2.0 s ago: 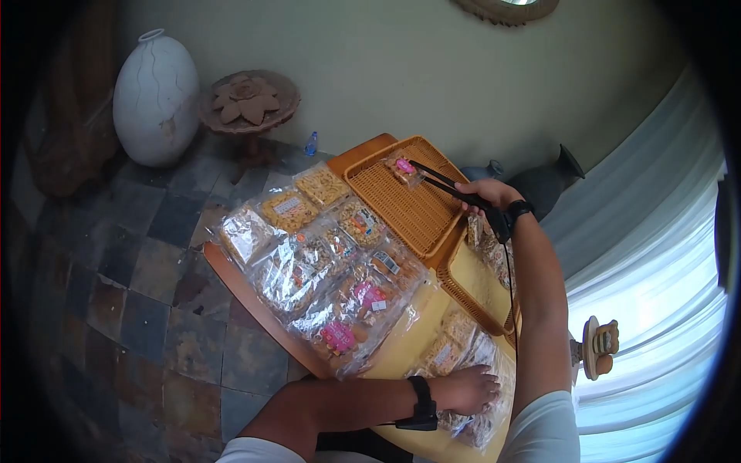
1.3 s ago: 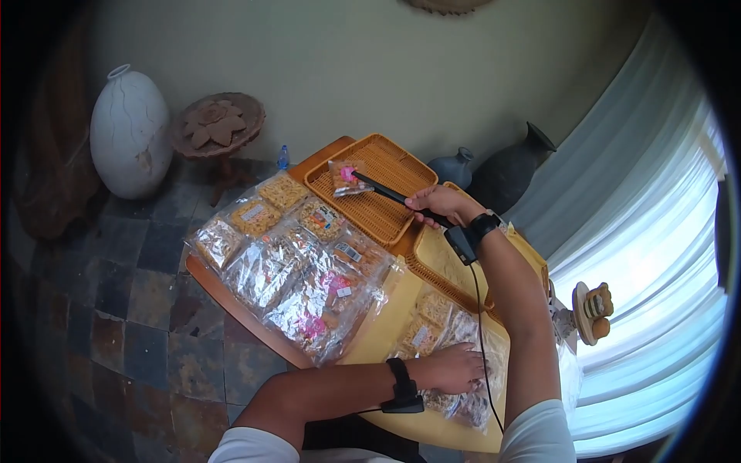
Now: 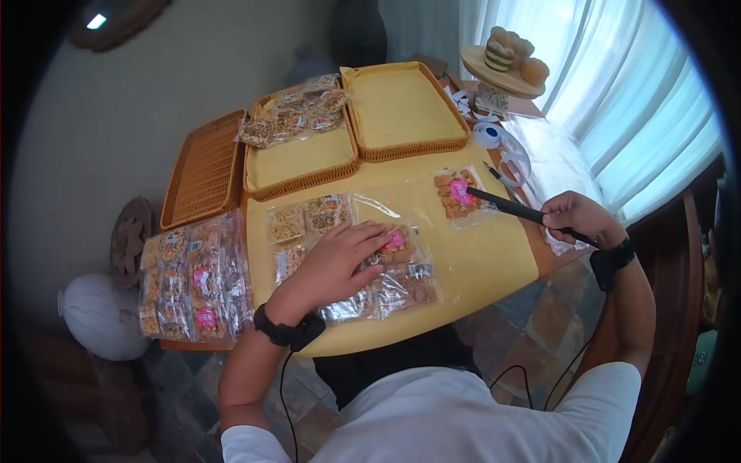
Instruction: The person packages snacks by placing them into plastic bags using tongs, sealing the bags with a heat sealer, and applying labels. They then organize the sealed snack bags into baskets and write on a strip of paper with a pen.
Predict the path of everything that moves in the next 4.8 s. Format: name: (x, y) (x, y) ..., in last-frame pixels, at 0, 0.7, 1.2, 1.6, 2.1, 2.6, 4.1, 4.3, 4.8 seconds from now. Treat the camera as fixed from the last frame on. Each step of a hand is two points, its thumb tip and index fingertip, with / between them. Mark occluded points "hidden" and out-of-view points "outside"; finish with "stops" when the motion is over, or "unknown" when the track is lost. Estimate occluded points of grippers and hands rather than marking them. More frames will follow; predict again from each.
black tongs: (523, 213) (525, 242) (468, 209) (494, 199) (461, 189) (460, 193) (478, 199) stops
snack packet with pink label: (459, 192) (467, 233) (398, 216) (381, 192) stops
clear bag filled with snack packets: (347, 260) (361, 258) stops
left hand: (380, 269)/(389, 235) (422, 249)/(420, 243) (423, 252)/(425, 245) (420, 255)/(421, 246) (421, 214)/(422, 194) (418, 238)/(403, 191) (389, 213)/(389, 213) (388, 219)/(392, 217) (384, 210)/(386, 210)
right hand: (543, 222)/(549, 231) (548, 248)/(553, 255) (483, 211)/(490, 218) (513, 205)/(521, 211) (482, 199)/(486, 194) (473, 211)/(480, 197) (409, 194)/(409, 190) (410, 192)/(409, 189) (411, 185)/(410, 173)

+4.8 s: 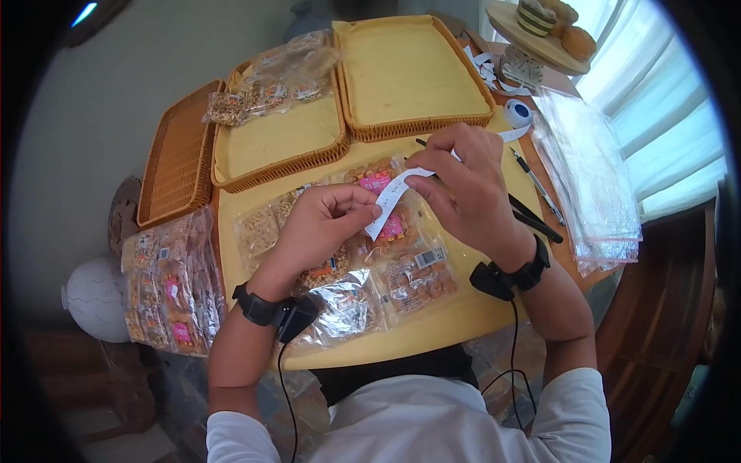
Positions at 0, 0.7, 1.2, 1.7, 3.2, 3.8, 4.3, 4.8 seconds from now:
clear bag filled with snack packets: (345, 257) (345, 257) (345, 257) (345, 257) (345, 257) (345, 257) (345, 257) (350, 243)
left hand: (376, 213)/(380, 212) (377, 217)/(384, 212) (376, 220)/(382, 212) (374, 216)/(380, 206) (368, 202)/(372, 196) (372, 203)/(378, 198) (382, 181)/(382, 151) (401, 165)/(396, 149)
right hand: (413, 187)/(413, 170) (388, 213)/(393, 205) (391, 213)/(393, 207) (390, 210)/(392, 204) (409, 217)/(403, 206) (592, 200)/(576, 185) (518, 225)/(527, 214) (510, 263)/(525, 256)

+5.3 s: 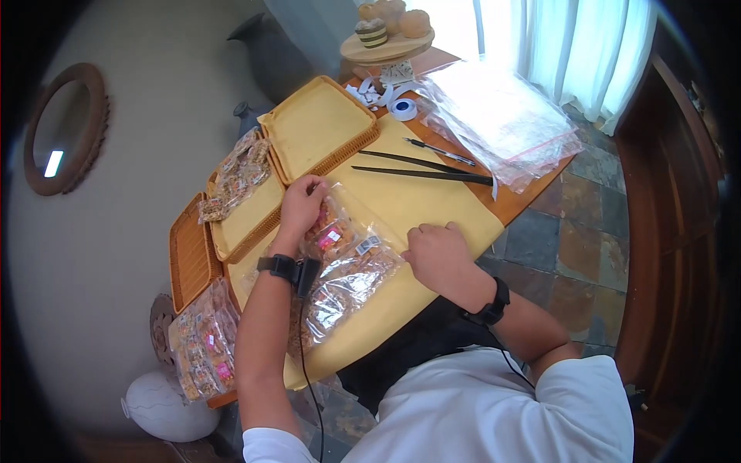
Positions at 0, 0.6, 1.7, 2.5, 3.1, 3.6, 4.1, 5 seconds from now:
snack packet with pink label: (324, 213) (326, 213) (327, 216) (328, 216) (329, 218) (329, 220) (323, 223) (309, 230)
clear bag filled with snack packets: (328, 264) (336, 262) (339, 265) (339, 265) (338, 268) (335, 272) (333, 274) (320, 277)
left hand: (325, 184)/(326, 190) (332, 179)/(335, 181) (326, 180)/(331, 183) (324, 181)/(329, 186) (335, 185)/(332, 190) (332, 200)/(328, 192) (375, 240)/(370, 209) (273, 294)/(265, 280)
right hand: (407, 258)/(420, 248) (426, 230)/(437, 229) (428, 239)/(422, 234) (434, 239)/(426, 228) (427, 263)/(416, 246) (428, 264)/(421, 250) (425, 266)/(421, 255) (374, 203)/(395, 198)

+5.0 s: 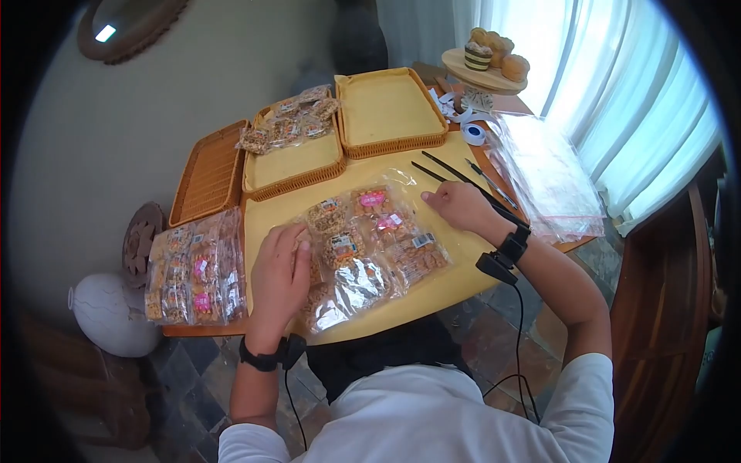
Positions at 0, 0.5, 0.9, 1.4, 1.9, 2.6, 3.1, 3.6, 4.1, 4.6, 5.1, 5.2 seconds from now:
snack packet with pink label: (372, 199) (367, 203) (371, 200) (364, 195) (251, 179) (195, 228) (189, 227) stops
clear bag filled with snack packets: (348, 248) (351, 249) (355, 246) (351, 240) (252, 230) (194, 271) stops
left hand: (309, 244)/(304, 228) (287, 262)/(281, 276) (282, 254)/(278, 263) (276, 251)/(275, 259) (171, 257)/(178, 260) (143, 259)/(144, 268) (144, 249)/(137, 241) (199, 254)/(190, 226) (327, 297)/(324, 261) (328, 293)/(325, 259) unknown
right hand: (426, 202)/(442, 207) (422, 205)/(433, 205) (409, 188)/(422, 201) (410, 183)/(420, 191) (297, 152)/(314, 160) (213, 231)/(221, 237) (209, 228)/(214, 239) (292, 252)/(300, 248) (549, 216)/(555, 197) (562, 203)/(564, 202) (583, 193)/(583, 193) (587, 185)/(587, 184)

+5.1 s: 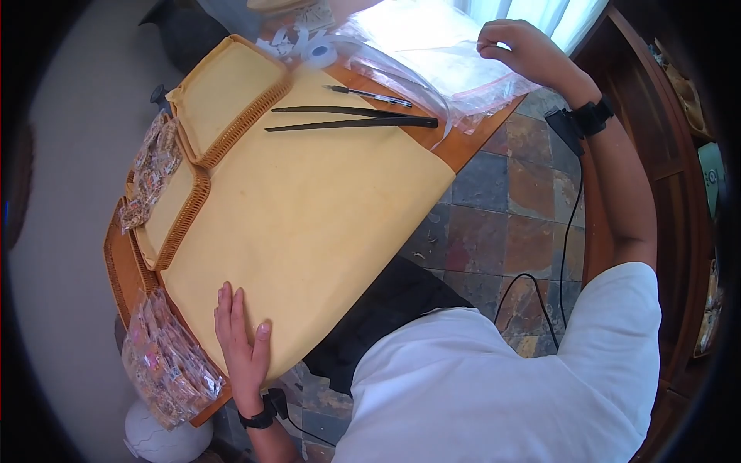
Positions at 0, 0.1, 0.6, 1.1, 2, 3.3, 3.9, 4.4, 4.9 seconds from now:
black tongs: (355, 117) (355, 117) (355, 117) (355, 117) (355, 117) (355, 117) (355, 117) (341, 112) (307, 73)
clear plastic bag: (423, 49) (424, 45) (317, 126) (249, 251) (251, 278) (239, 276) (231, 282) (229, 290) (227, 283)
right hand: (486, 47)/(486, 48) (486, 36)/(486, 34) (365, 242)/(354, 236) (336, 333)/(327, 328) (351, 263)/(336, 255) (282, 222)/(255, 244) (269, 244)/(250, 245) (311, 134)/(299, 110) (282, 104)/(290, 101)

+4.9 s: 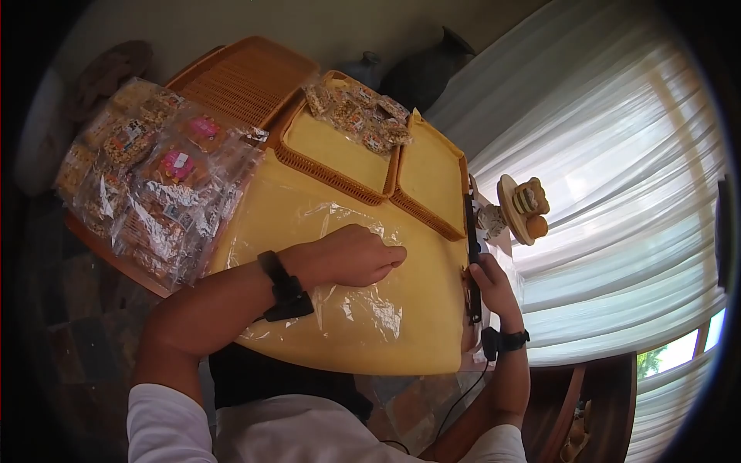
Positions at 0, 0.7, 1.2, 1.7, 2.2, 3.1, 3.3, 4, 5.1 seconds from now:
black tongs: (472, 255) (444, 166) (425, 148) (401, 164) (389, 176) (437, 317) (418, 319) (406, 286) (389, 281)
clear plastic bag: (315, 260) (314, 255) (316, 254) (314, 256) (315, 257) (330, 281) (334, 285) (318, 284) (349, 276)
wrapped nut snack packet: hidden (377, 137) (377, 137) (337, 152) (331, 149) (401, 298) (364, 310) (348, 304) (348, 304)
left hand: (386, 268)/(385, 263) (386, 266)/(388, 261) (388, 265)/(388, 259) (388, 267)/(386, 262) (388, 269)/(386, 264) (405, 274)/(400, 269) (411, 273)/(407, 269) (332, 291)/(346, 250) (315, 250)/(314, 229)
right hand: (471, 265)/(468, 265) (448, 163)/(450, 176) (424, 146)/(431, 161) (405, 163)/(411, 177) (394, 177)/(397, 190) (448, 324)/(452, 334) (437, 324)/(440, 332) (423, 305)/(421, 287) (408, 292)/(405, 272)

